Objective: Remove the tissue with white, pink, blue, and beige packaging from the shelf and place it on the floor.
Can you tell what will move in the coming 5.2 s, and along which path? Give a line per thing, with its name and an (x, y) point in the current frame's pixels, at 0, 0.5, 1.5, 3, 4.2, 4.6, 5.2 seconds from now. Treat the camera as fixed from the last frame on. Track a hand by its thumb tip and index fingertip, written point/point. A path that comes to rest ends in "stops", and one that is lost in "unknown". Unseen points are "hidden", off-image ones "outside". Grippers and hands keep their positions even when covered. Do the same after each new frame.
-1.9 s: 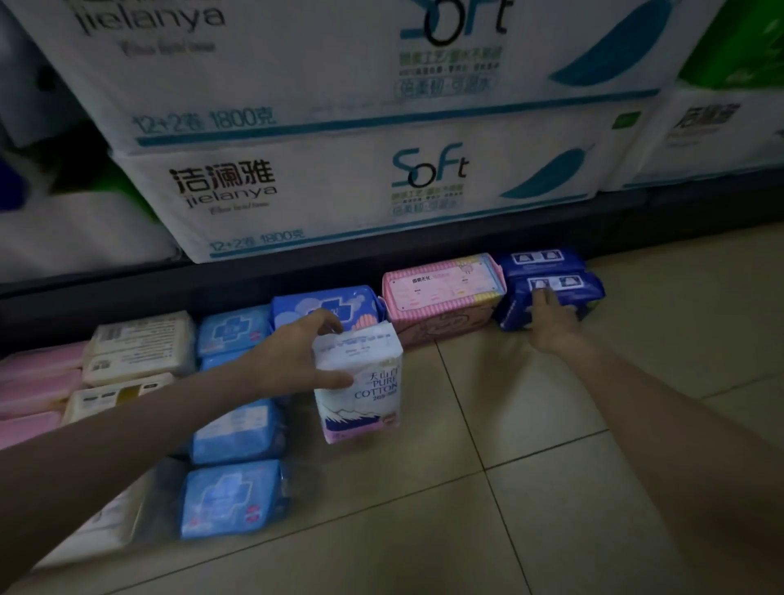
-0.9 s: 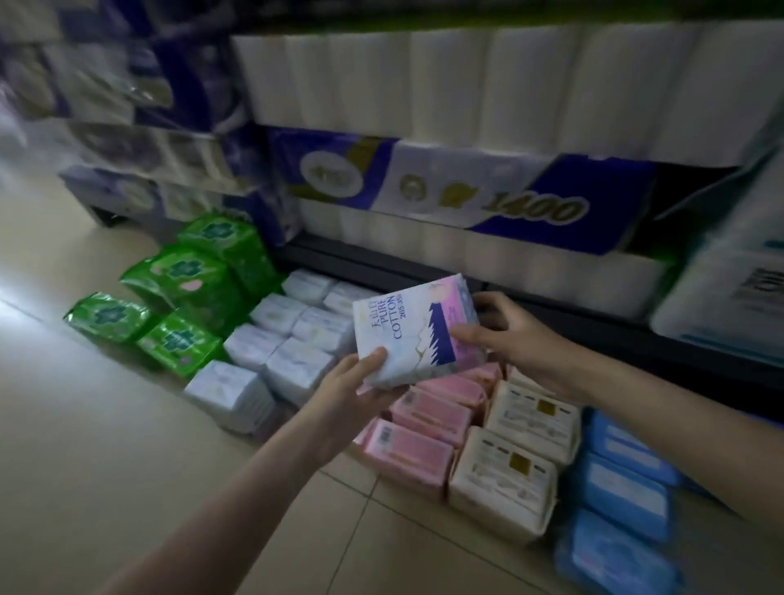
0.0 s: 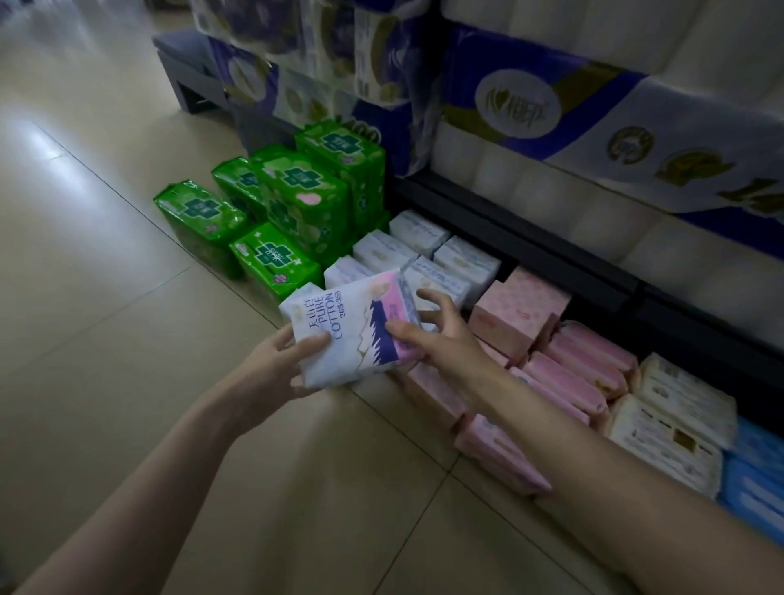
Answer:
white Pure Cotton pack: (352, 328) (379, 369) stops
dark blue 100% cotton pack: hidden hidden hidden hidden hidden outside (538, 368)
left hand: (332, 341)/(335, 319) (355, 367)/(392, 319) unknown
right hand: (385, 323)/(414, 288) (418, 339)/(419, 293) unknown

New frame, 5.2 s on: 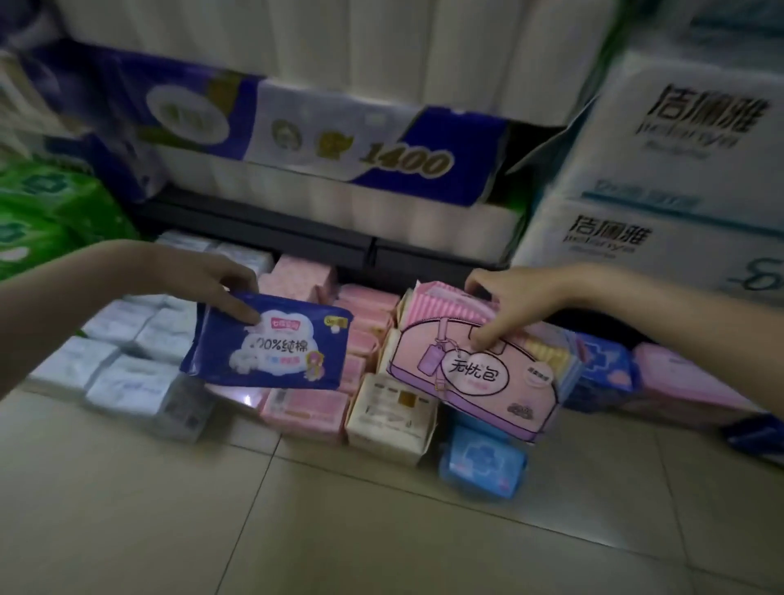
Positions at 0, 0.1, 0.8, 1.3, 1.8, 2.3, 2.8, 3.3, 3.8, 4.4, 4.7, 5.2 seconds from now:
dark blue 100% cotton pack: (270, 342) (272, 352) (449, 366) (580, 394) outside outside outside outside outside stops
pink striped handbag-print pack: (480, 362) (470, 368) (600, 339) (731, 466) (738, 476) (745, 460) (728, 455) (703, 448) stops
left hand: (262, 319)/(259, 306) (258, 335)/(254, 326) (436, 342)/(442, 322) (570, 373)/(574, 350) outside/(775, 397) (715, 461)/(730, 454) (773, 448)/(757, 421) outside (743, 389)/(758, 374) outside outside outside
right hand: (465, 348)/(465, 300) (452, 357)/(453, 310) (576, 340)/(598, 284) (710, 478)/(721, 412) outside/(776, 404) outside outside outside outside outside outside outside

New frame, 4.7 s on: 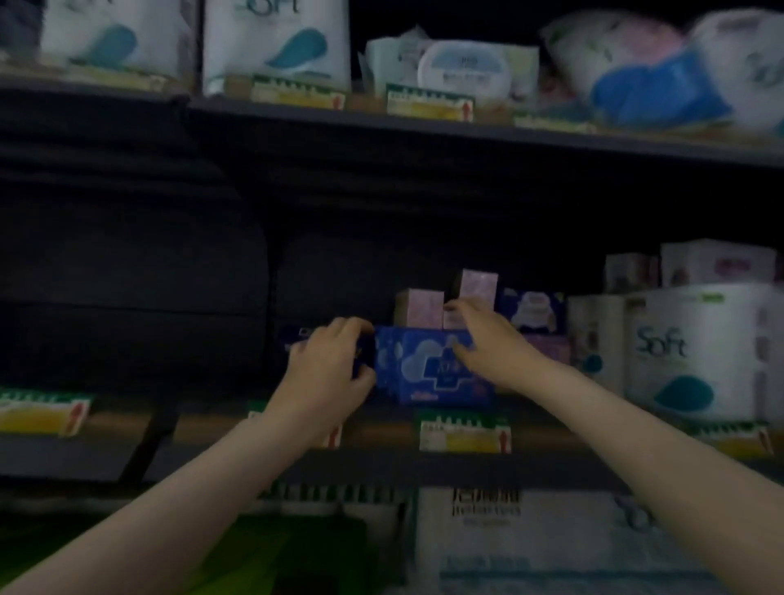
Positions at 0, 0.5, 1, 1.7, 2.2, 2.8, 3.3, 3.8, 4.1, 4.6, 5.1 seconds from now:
blue pack with cross logo: (431, 367) (453, 359) (450, 363) (472, 342) outside outside outside outside stops
small pink and yellow box: (478, 288) (478, 288) (472, 286) (511, 277) (371, 409) outside outside outside outside outside outside
left hand: (373, 354)/(379, 318) (448, 371)/(435, 321) (437, 364)/(431, 329) (448, 363)/(439, 292) outside/(310, 574) outside outside outside outside unknown
right hand: (447, 341)/(441, 301) (478, 331)/(469, 320) (447, 300)/(461, 270) (520, 271)/(532, 259) (390, 410)/(353, 400) outside outside outside outside outside outside

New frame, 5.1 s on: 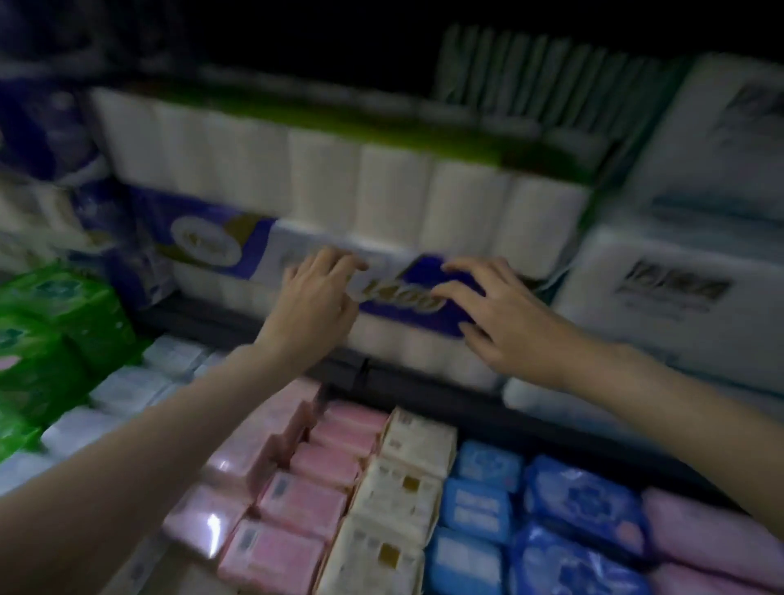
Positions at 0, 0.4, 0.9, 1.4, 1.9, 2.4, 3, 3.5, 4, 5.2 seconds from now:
small pink and yellow box: outside outside outside outside outside outside (410, 389) (408, 466) stops
soft pink pack with barcode: hidden outside outside outside outside outside (312, 364) (200, 511) (275, 512) (341, 419)
left hand: (347, 299)/(359, 273) outside outside outside outside outside (335, 371)/(307, 329) (200, 460)/(193, 485) (236, 530)/(223, 524) (277, 555)/(319, 461)
right hand: (463, 322)/(438, 293) outside outside outside outside outside (413, 419)/(443, 375) (255, 540)/(276, 473) (293, 530)/(306, 493) (361, 443)/(354, 392)

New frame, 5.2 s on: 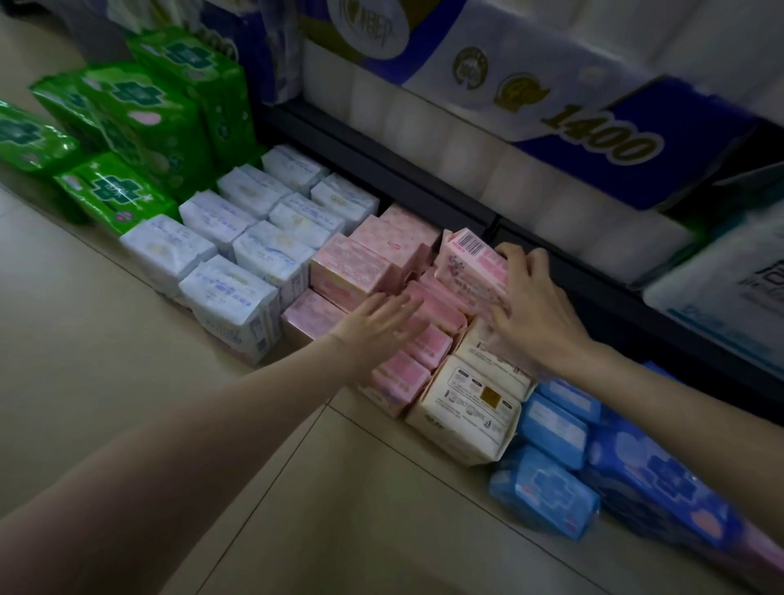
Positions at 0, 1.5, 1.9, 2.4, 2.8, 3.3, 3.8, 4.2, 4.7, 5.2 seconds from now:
small pink and yellow box: (543, 330) (543, 330) (543, 330) (543, 330) (543, 330) (543, 330) (543, 330) (543, 330) (543, 330) (737, 416)
soft pink pack with barcode: (473, 270) (414, 313) (424, 326) stops
pink pack with barcode: (394, 382) (394, 382) (376, 394) (437, 417) (458, 433) (507, 432) (490, 377) (495, 370) (505, 355) (505, 355)
pink pack with barcode: (426, 345) (426, 345) (393, 355) (464, 379) (484, 389) (530, 392) (518, 331) (518, 329) (534, 312) (534, 312)
beige pack with gold label: (466, 410) (466, 410) (466, 410) (513, 451) (529, 443) (565, 471) (562, 478) stops
beige pack with gold label: (494, 358) (494, 358) (494, 358) (516, 375) (536, 389) (575, 415) (585, 413) (594, 412) stops
beige pack with barcode: (515, 306) (515, 306) (515, 306) (515, 306) (537, 314) (585, 352) (605, 363) stops
left hand: (376, 377)/(430, 309) (365, 402)/(433, 343) (329, 417)/(371, 331) (417, 412)/(457, 344) (428, 438)/(502, 392) (482, 437)/(543, 387) (496, 376)/(513, 297) (417, 307)/(476, 292) (458, 354)/(490, 298) (634, 390)/(667, 341)
right hand: (488, 299)/(494, 245) (430, 326)/(425, 322) (390, 360)/(392, 310) (462, 385)/(483, 372) (498, 335)/(490, 320) (562, 372)/(550, 352) (500, 405)/(518, 319) (499, 391)/(518, 309) (530, 350)/(542, 300) (670, 445)/(677, 363)

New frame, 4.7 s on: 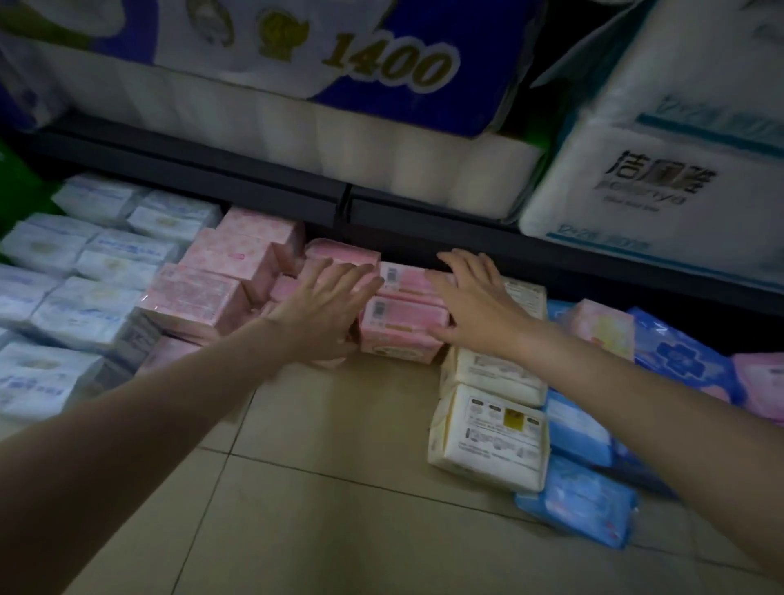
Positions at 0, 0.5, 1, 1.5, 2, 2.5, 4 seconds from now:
small pink and yellow box: (598, 330) (620, 336) (544, 257) (130, 363) (141, 353) hidden hidden
left hand: (349, 352)/(368, 279) (526, 334)/(548, 269) (509, 268)/(525, 205) (87, 303)/(126, 290) (133, 258)/(169, 238) unknown
right hand: (418, 324)/(420, 265) (571, 380)/(570, 285) (544, 277)/(531, 183) (149, 393)/(176, 327) (229, 262)/(217, 231) unknown

